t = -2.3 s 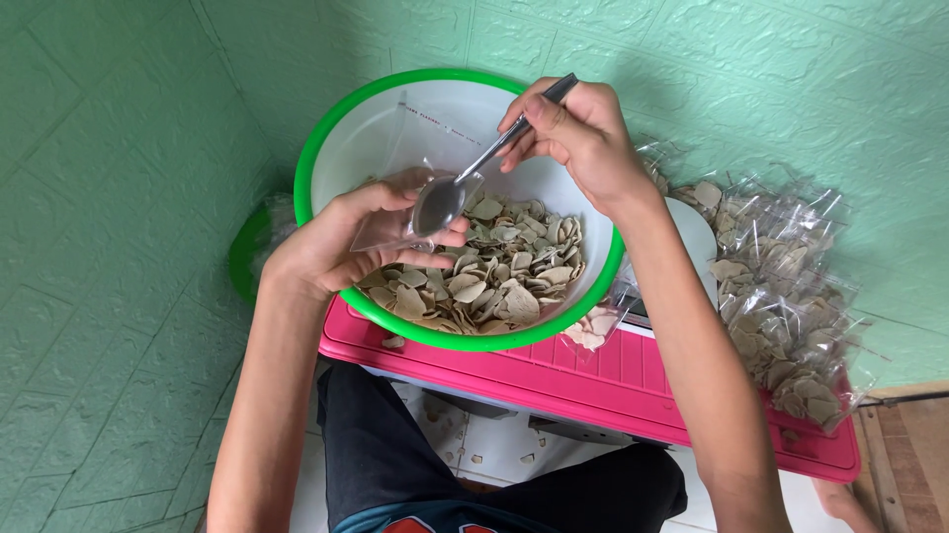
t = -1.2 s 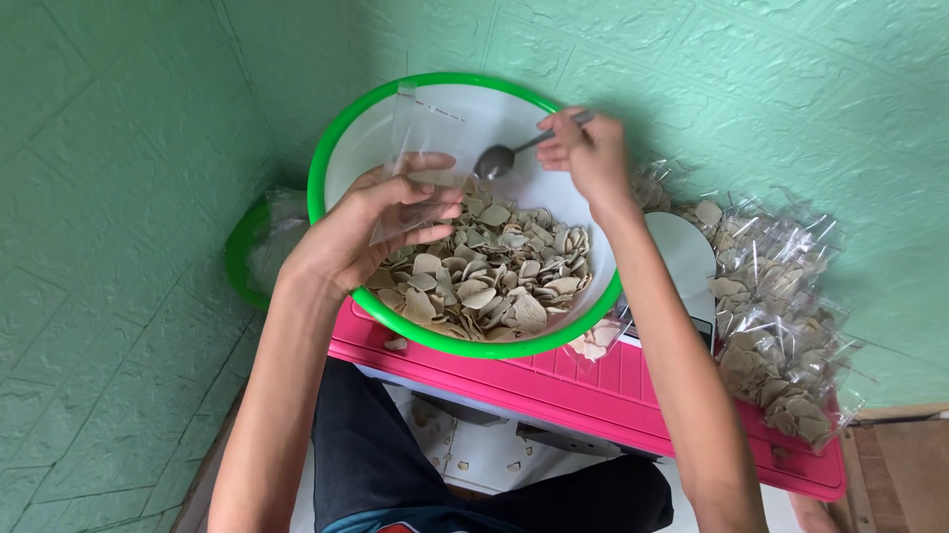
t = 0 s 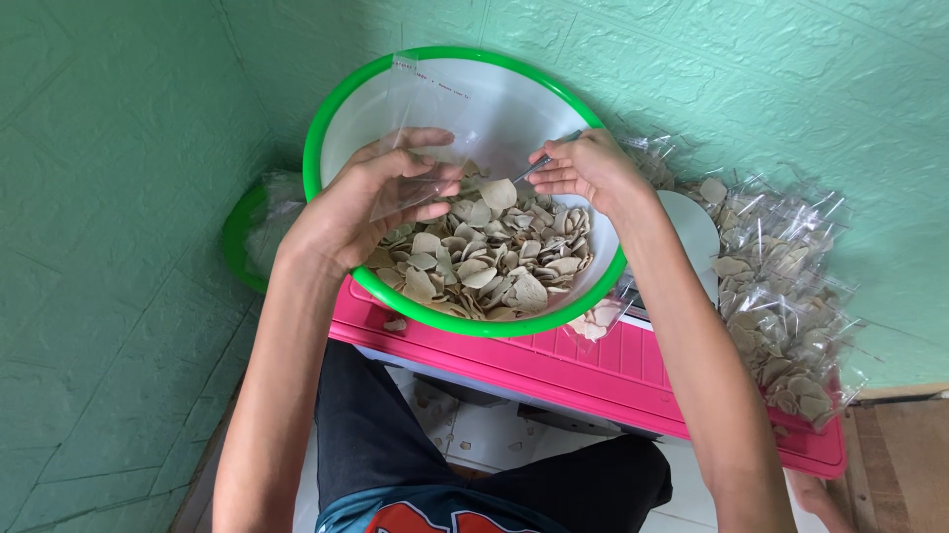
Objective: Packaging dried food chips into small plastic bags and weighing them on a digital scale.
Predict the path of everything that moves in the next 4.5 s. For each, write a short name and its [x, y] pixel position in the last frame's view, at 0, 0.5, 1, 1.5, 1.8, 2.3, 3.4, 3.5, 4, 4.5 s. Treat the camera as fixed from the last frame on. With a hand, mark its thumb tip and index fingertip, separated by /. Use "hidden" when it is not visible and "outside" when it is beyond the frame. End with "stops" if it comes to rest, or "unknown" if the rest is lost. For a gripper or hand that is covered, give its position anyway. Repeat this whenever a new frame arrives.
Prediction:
metal spoon: [525, 172] [523, 159] [549, 74] [478, 67] [531, 47] [500, 159] [503, 166] [502, 165] [487, 160] [490, 171]
left hand: [429, 165]/[453, 140] [425, 163]/[444, 139] [423, 157]/[439, 140] [420, 153]/[450, 149] stops
right hand: [542, 142]/[531, 158] [547, 133]/[532, 143] [611, 42]/[586, 47] [520, 19]/[497, 41] [582, 16]/[556, 26] [518, 129]/[504, 146] [521, 137]/[507, 154] [519, 136]/[505, 153] [498, 139]/[483, 152] [497, 142]/[488, 162]

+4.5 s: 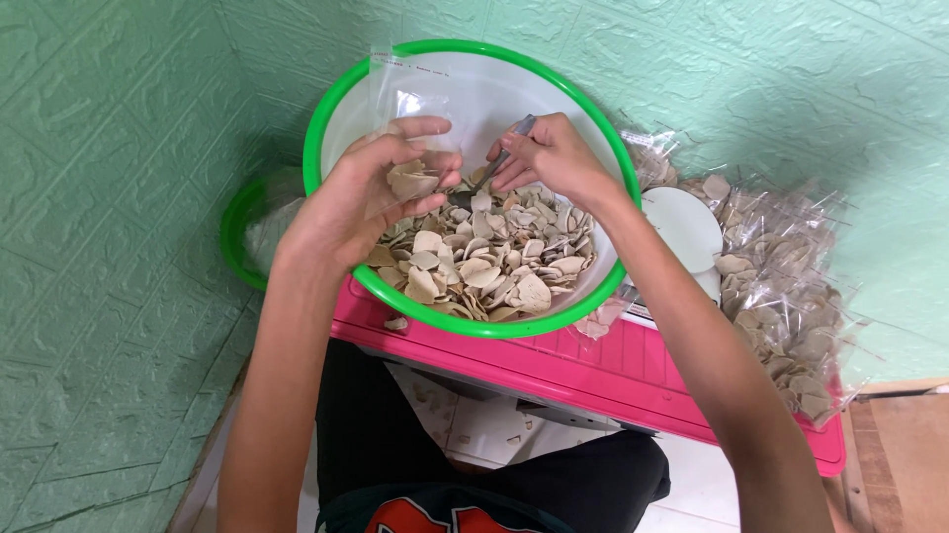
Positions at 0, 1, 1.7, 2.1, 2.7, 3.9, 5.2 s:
metal spoon: [492, 167] [490, 176] [508, 141] [546, 45] [498, 17] [489, 150] [503, 53]
small clear plastic bag: [411, 135] [408, 138] [405, 137] [412, 137] [416, 143] [405, 137] [426, 149]
left hand: [416, 151]/[446, 123] [418, 153]/[445, 124] [415, 151]/[442, 124] [418, 154]/[450, 131] [419, 154]/[455, 134] [411, 147]/[444, 123] [430, 166]/[456, 145]
right hand: [500, 138]/[490, 159] [496, 148]/[485, 169] [544, 103]/[527, 117] [601, 10]/[582, 14] outside [496, 121]/[486, 141] [533, 7]/[515, 24]

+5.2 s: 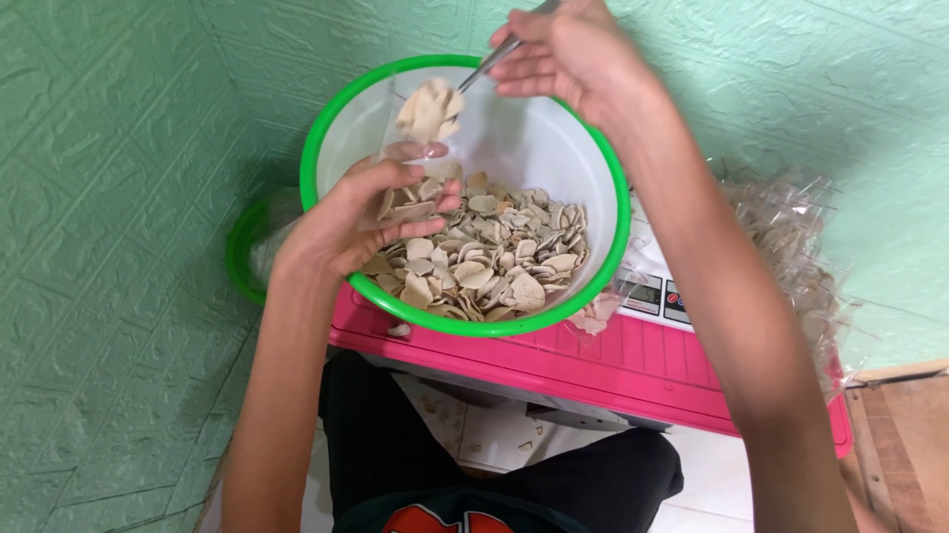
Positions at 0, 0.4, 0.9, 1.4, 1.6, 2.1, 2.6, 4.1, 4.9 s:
metal spoon: [483, 67] [456, 14] [509, 128] [494, 162] [487, 171] [488, 172] [488, 167] [464, 80] [517, 147]
small clear plastic bag: [415, 160] [396, 156] [392, 144] [393, 143] [394, 145] [396, 146] [394, 145] [391, 158] [405, 153]
left hand: [419, 175]/[444, 155] [409, 166]/[438, 140] [422, 199]/[429, 137] [404, 190]/[412, 131] [408, 186]/[421, 133] [411, 180]/[422, 132] [410, 177]/[422, 130] [390, 151]/[426, 142] [430, 193]/[445, 147]
right hand: [508, 23]/[492, 40] outside [520, 99]/[509, 108] [507, 136]/[493, 152] [498, 145]/[487, 162] [497, 147]/[488, 164] [506, 138]/[492, 155] [498, 37]/[475, 58] [534, 116]/[521, 127]

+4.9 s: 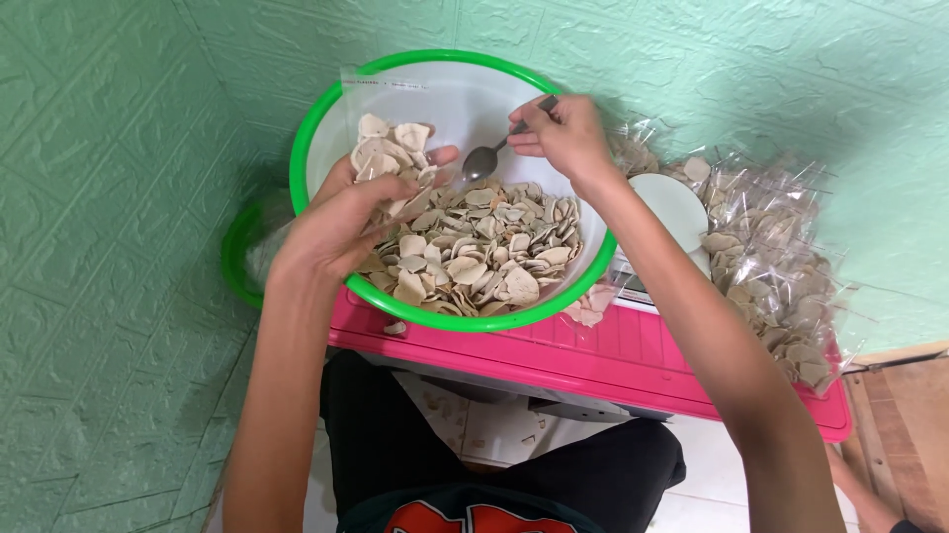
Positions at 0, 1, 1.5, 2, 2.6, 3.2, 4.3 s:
metal spoon: [507, 139] [508, 180] hidden hidden [497, 183] stops
small clear plastic bag: [391, 148] [414, 165] [419, 162] [435, 158] [523, 164] [742, 172] [673, 200]
left hand: [418, 188]/[432, 141] [436, 198]/[428, 137] [444, 226]/[422, 115] [450, 207]/[436, 159] [443, 197]/[442, 155] [443, 185]/[451, 153] [437, 183]/[450, 161]
right hand: [523, 107]/[511, 119] [523, 144]/[557, 128] [419, 193]/[426, 173] [439, 206]/[444, 175] [506, 179]/[514, 160] [728, 165]/[751, 162] [744, 176]/[770, 164]

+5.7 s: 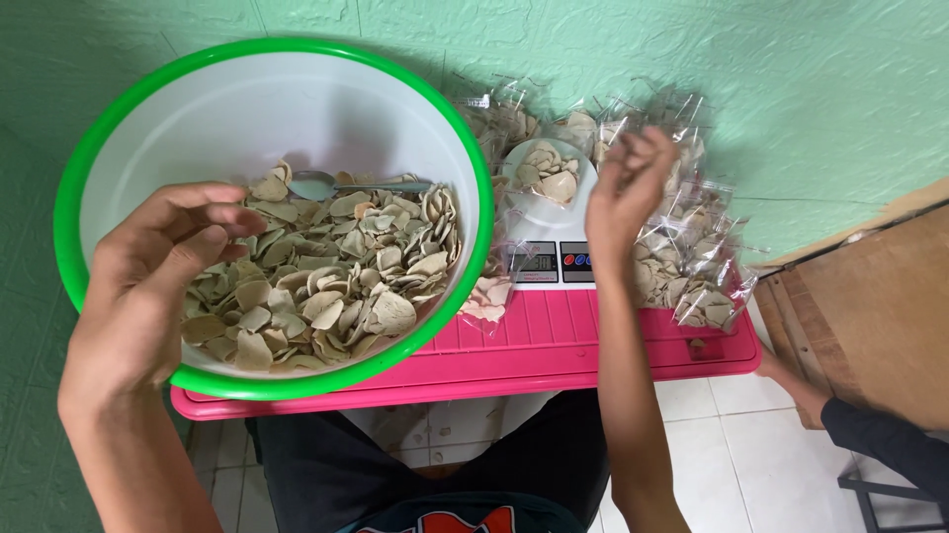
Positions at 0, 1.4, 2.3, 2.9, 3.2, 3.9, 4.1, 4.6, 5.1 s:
small clear plastic bag: [546, 172] [637, 256] [655, 299] [657, 289] [652, 270] [654, 266] [654, 270] [650, 285] [650, 285]
left hand: [220, 234]/[239, 198] [218, 225]/[237, 200] [217, 219]/[234, 201] [215, 221]/[235, 196] [215, 221]/[237, 199] [211, 222]/[234, 196] [212, 223]/[233, 198] [201, 213]/[219, 195] outside
right hand: [620, 151]/[642, 130] [669, 243]/[665, 230] [689, 313]/[756, 299] [612, 331]/[747, 292] [607, 308]/[736, 269] [610, 296]/[736, 260] [609, 300]/[738, 267] [693, 338]/[741, 321] [530, 369]/[518, 365]

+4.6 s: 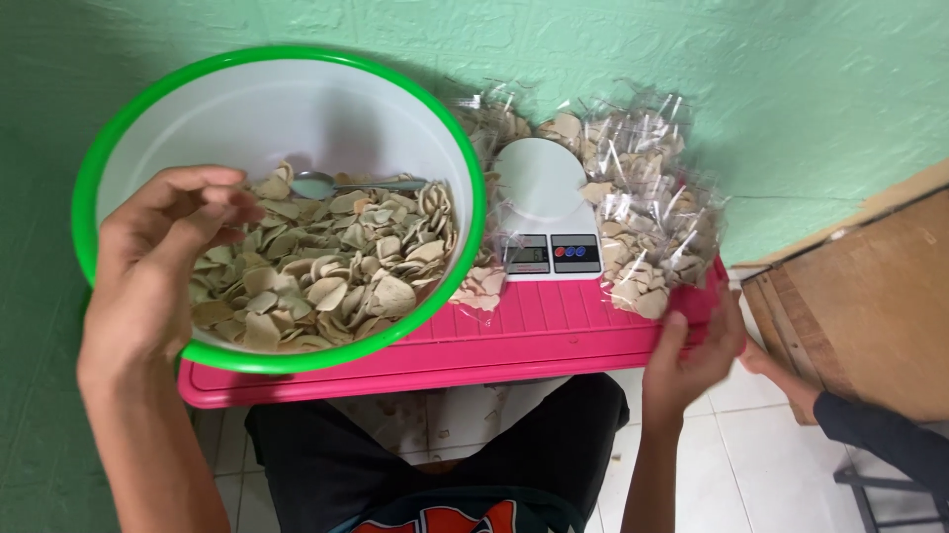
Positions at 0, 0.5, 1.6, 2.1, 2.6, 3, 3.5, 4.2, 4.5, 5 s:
small clear plastic bag: hidden hidden hidden hidden [85, 312] [5, 322] [96, 397] [348, 384] [344, 389] [355, 419]
left hand: [218, 196]/[234, 181] outside [220, 324]/[208, 322] [138, 315]/[151, 318] [53, 340]/[65, 328] [28, 362]/[35, 360] [41, 473]/[55, 457] [288, 427]/[293, 435] [282, 436]/[283, 443] outside/[174, 509]
right hand: [679, 315]/[722, 297] [526, 349]/[515, 345] unknown

